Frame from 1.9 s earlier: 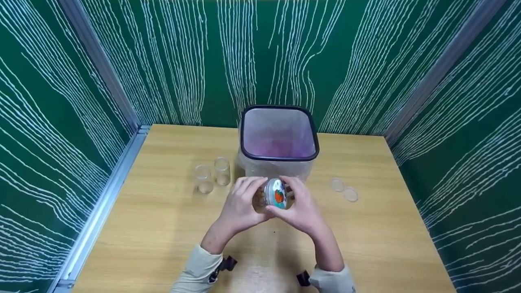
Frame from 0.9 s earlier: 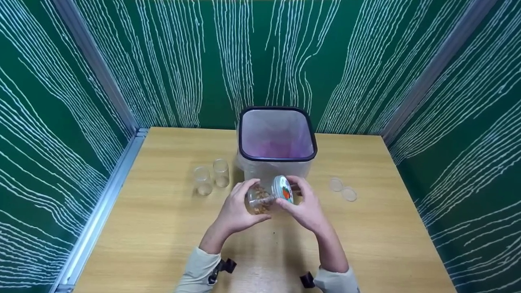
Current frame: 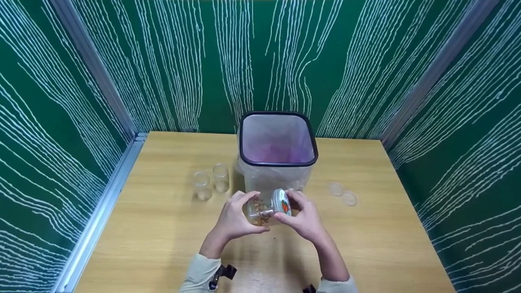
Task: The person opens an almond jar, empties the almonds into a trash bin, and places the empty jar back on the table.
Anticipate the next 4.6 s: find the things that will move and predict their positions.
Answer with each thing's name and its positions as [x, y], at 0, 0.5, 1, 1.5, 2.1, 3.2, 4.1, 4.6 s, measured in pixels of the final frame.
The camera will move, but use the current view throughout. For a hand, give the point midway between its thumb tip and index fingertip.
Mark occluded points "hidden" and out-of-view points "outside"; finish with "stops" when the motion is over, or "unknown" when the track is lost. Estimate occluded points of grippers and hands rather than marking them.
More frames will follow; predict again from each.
right hand: [287, 203] [291, 204] [290, 209] [296, 201] [291, 207] [300, 194] [292, 209] [296, 203]

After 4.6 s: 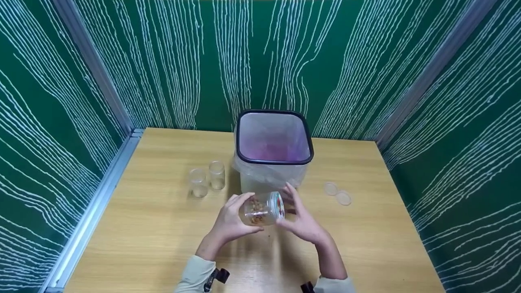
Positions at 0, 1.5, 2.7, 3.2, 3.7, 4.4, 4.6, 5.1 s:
round jar lid with white underside: [278, 208] [277, 209] [272, 211] [281, 210] [310, 206] [322, 199] [322, 197] [334, 201]
right hand: [291, 200] [293, 197] [281, 209] [290, 208] [318, 204] [333, 194] [333, 197] [344, 198]

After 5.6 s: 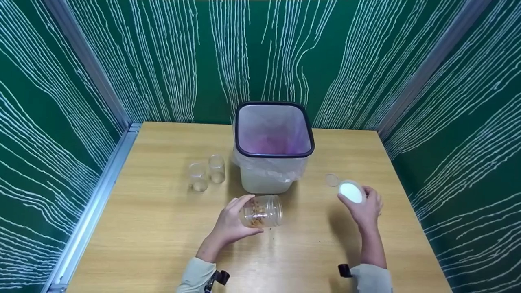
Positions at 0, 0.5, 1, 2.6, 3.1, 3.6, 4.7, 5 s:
round jar lid with white underside: [352, 193] [362, 192] [365, 189] [364, 190] [364, 190] stops
right hand: [363, 188] [373, 188] [377, 186] [374, 188] [375, 187] [374, 168] [327, 127] [318, 125]

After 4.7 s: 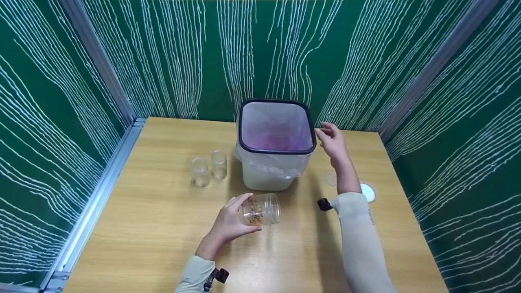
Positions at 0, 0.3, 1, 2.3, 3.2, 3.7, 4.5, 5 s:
clear plastic jar: [260, 209] [259, 210] [256, 204] [238, 130] [248, 100] [249, 96] [258, 103] [260, 109]
almonds: [254, 214] [253, 215] [251, 210] [233, 135] [243, 108] [244, 104] [253, 112] [256, 118]
left hand: [267, 210] [268, 210] [264, 205] [243, 129] [255, 102] [254, 95] [263, 102] [264, 106]

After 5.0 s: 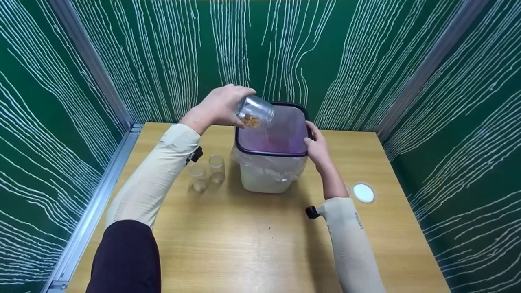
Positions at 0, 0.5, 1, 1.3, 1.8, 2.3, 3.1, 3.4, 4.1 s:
clear plastic jar: [256, 112] [257, 115] [260, 120] [262, 122] [256, 112] [238, 113] [193, 132] [180, 150] [175, 181]
left hand: [260, 110] [262, 111] [266, 115] [268, 116] [259, 107] [245, 110] [205, 135] [194, 149] [190, 179]
right hand: [317, 128] [317, 128] [316, 128] [317, 128] [317, 128] [330, 133] [318, 200] [322, 206] [324, 205]

